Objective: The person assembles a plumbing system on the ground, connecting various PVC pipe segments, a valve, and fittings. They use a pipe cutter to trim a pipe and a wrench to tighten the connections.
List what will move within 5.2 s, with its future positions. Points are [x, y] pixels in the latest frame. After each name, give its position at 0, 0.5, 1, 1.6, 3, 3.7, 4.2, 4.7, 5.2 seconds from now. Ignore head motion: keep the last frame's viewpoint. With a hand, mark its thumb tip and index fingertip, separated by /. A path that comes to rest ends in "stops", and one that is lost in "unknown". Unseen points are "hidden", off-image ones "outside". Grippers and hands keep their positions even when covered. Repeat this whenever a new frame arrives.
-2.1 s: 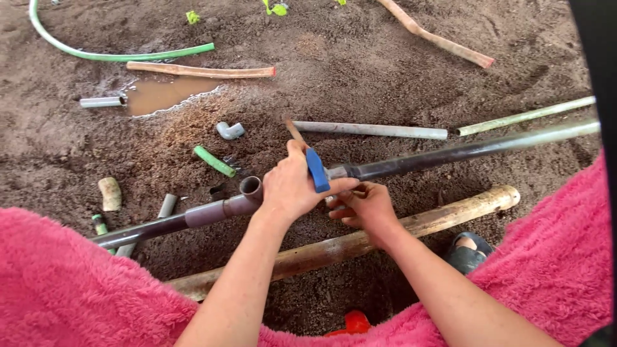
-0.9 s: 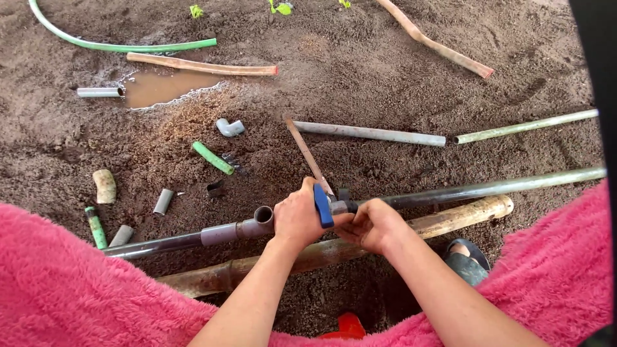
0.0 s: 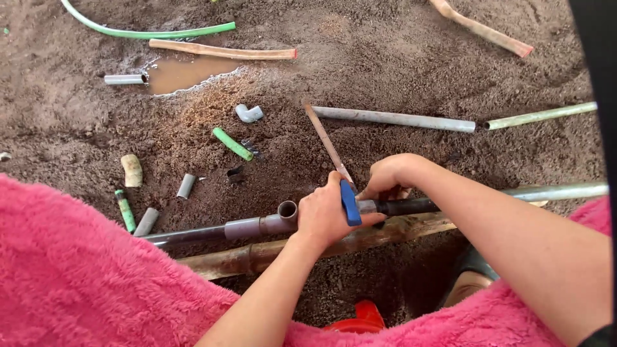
long pipe assembly with blue valve: [366, 206] [376, 202] [374, 204] [363, 195] [347, 187] [354, 212] [367, 211] [374, 206] [348, 194]
black rubber strip: hidden hidden hidden [367, 175] [380, 206] hidden hidden hidden hidden
left hand: [386, 216]/[344, 185] [391, 214]/[347, 182] [389, 216]/[345, 182] [379, 208]/[342, 188] [342, 191]/[334, 174] [366, 195]/[359, 196] [396, 209]/[363, 205] [404, 201]/[378, 210] [373, 170]/[348, 192]
right hand: [361, 200]/[377, 203] [356, 207]/[368, 209] [349, 198]/[365, 198] [350, 161]/[364, 162] [361, 184]/[362, 197] [360, 212]/[353, 234] [364, 224]/[354, 237] [360, 222]/[353, 238] [331, 210]/[329, 238]

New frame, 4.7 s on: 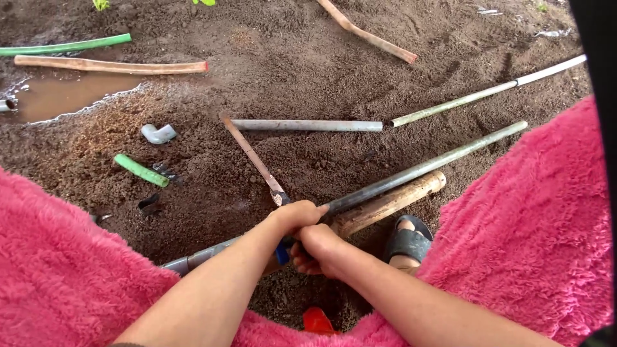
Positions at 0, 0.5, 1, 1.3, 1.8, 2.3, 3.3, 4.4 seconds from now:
long pipe assembly with blue valve: [304, 218] [271, 213] [258, 202] [196, 216] [237, 226] [192, 215] [61, 268] [61, 268]
black rubber strip: hidden hidden hidden hidden [318, 226] [308, 218] [279, 229] [267, 236]
left hand: [332, 206]/[311, 218] [298, 181]/[279, 206] [287, 176]/[281, 176] [222, 194]/[231, 173] [303, 177]/[277, 212] [245, 172]/[219, 201] [154, 195]/[148, 195] [88, 251]/[67, 264]
right hand: [295, 234]/[290, 252] [262, 228]/[264, 258] [271, 217]/[273, 245] [310, 186]/[320, 220] [308, 201]/[305, 216] [300, 199]/[295, 212] [268, 212]/[265, 226] [255, 219]/[251, 234]

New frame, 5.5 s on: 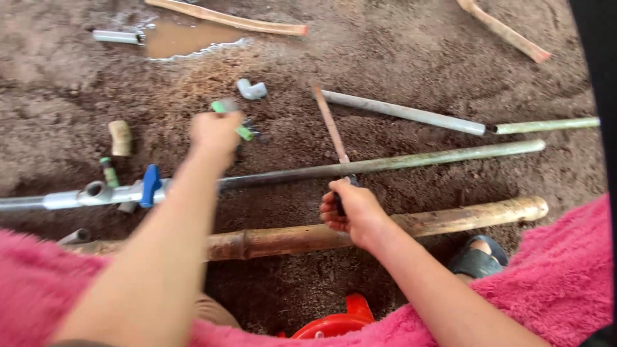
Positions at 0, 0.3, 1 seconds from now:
black rubber strip: [338, 204] [370, 190] [360, 183]
short grey PVC pipe piece: [228, 107] [332, 152] [341, 166]
left hand: [236, 123]/[233, 125] [338, 165]/[333, 166] [344, 179]/[324, 172]
right hand: [332, 186]/[325, 199] [375, 166]/[361, 177] [349, 158]/[349, 168]

